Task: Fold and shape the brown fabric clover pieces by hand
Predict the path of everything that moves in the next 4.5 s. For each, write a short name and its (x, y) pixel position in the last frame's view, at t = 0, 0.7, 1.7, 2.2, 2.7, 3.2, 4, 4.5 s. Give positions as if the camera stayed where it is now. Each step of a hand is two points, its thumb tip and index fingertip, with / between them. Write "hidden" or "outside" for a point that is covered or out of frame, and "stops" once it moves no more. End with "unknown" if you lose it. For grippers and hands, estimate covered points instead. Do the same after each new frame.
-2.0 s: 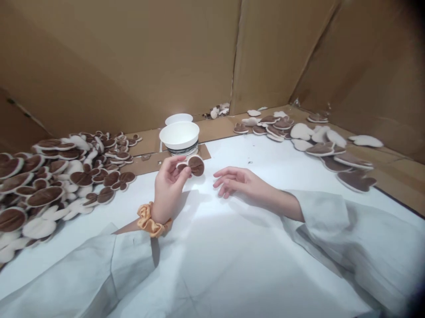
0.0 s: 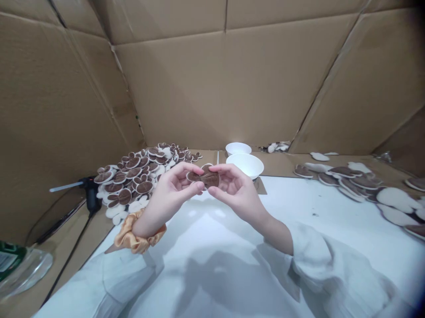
brown fabric clover piece with white edge: (206, 178) (206, 184) (206, 183) (207, 184) (180, 166) (144, 165) (132, 163) (133, 166)
left hand: (205, 183)/(202, 173) (206, 189)/(204, 178) (208, 188)/(206, 182) (207, 187)/(203, 184) (182, 171)/(177, 161) (141, 163)/(143, 155) (124, 160)/(124, 157) (130, 164)/(126, 159)
right hand: (210, 190)/(211, 171) (213, 192)/(214, 181) (215, 185)/(216, 183) (214, 186)/(218, 185) (212, 198)/(214, 201) (222, 228)/(238, 238) (221, 234)/(236, 242) (221, 236)/(237, 243)

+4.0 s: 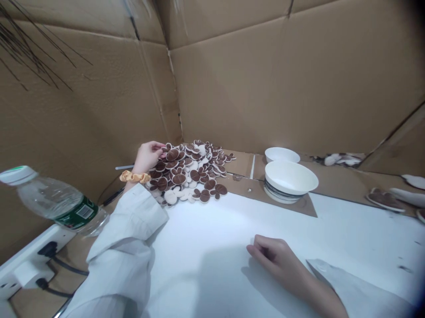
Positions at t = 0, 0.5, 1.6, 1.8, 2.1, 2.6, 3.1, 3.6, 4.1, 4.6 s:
brown fabric clover piece with white edge: (171, 155) (171, 157) (162, 160) (162, 160) (164, 159) (218, 175) (229, 172) (231, 175) stops
left hand: (165, 151)/(166, 148) (169, 155)/(167, 150) (157, 160)/(157, 154) (160, 163)/(160, 156) (166, 159)/(163, 157) (219, 173)/(220, 171) (235, 180)/(236, 171) (231, 185)/(236, 172) (232, 186)/(235, 170) (233, 188)/(237, 168)
right hand: (249, 244)/(267, 259) (249, 246)/(268, 260) (250, 246)/(267, 261) (250, 246)/(267, 260) (250, 246)/(267, 261) (243, 190)/(238, 167) (240, 182)/(237, 175) (240, 182)/(242, 180) (238, 190)/(239, 188) (240, 185)/(246, 180)

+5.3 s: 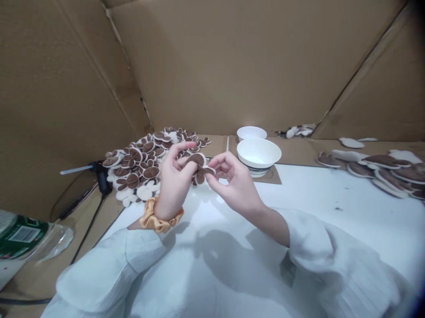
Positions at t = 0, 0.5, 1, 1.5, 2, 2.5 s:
brown fabric clover piece with white edge: (201, 167) (203, 166) (207, 163) (205, 167) (203, 167) (208, 163)
left hand: (198, 165)/(196, 146) (200, 166)/(194, 148) (190, 157)/(190, 145) (203, 171)/(203, 152) (198, 167)/(196, 150) (201, 163)/(199, 147)

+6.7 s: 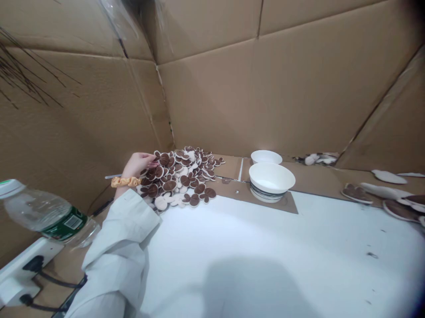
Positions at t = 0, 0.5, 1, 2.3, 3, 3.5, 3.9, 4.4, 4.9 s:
brown fabric clover piece with white backing: hidden hidden (328, 248) (269, 236) (270, 237) (268, 236) (268, 236) (272, 238) (272, 239)
left hand: (157, 158)/(158, 159) (148, 156)/(151, 157) (223, 181)/(224, 184) (264, 239)/(267, 235) (264, 240)/(270, 240) (265, 239)/(270, 241) (266, 240)/(270, 242) (266, 240)/(273, 239) (266, 240)/(274, 240)

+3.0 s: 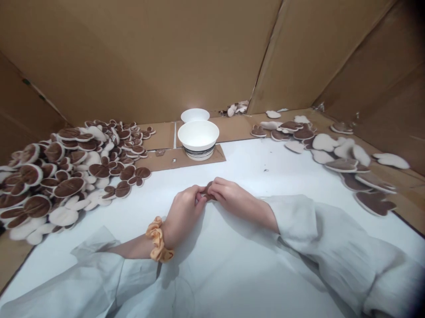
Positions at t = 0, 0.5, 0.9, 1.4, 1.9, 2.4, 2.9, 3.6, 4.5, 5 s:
brown fabric clover piece with white backing: (208, 192) (207, 191) (207, 192) (209, 192) (209, 192) (210, 193) (213, 192) (217, 191) stops
left hand: (203, 197)/(208, 193) (204, 196)/(209, 194) (205, 196)/(209, 195) (204, 196)/(210, 192) (204, 196)/(211, 192) (205, 197)/(212, 193) (206, 197)/(212, 192) (211, 198)/(211, 197) (212, 190)/(213, 194) (213, 191)/(216, 193)
right hand: (214, 190)/(211, 200) (213, 194)/(210, 198) (213, 194)/(209, 200) (215, 193)/(213, 200) (216, 194)/(214, 199) (216, 194)/(215, 200) (219, 194)/(219, 200) (226, 193)/(224, 201) (232, 187)/(228, 194) (219, 197)/(216, 191)

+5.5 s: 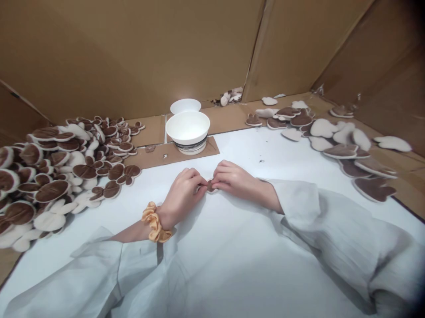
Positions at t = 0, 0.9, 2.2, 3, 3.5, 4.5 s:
left hand: (204, 186)/(208, 187) (204, 187)/(208, 187) (204, 188)/(207, 186) (208, 190)/(209, 189) (209, 192)/(207, 190) (207, 186)/(207, 177)
right hand: (211, 186)/(213, 188) (212, 191)/(209, 184) (210, 194)/(209, 183) (213, 192)/(214, 188) (212, 197)/(212, 188) (215, 193)/(219, 188)

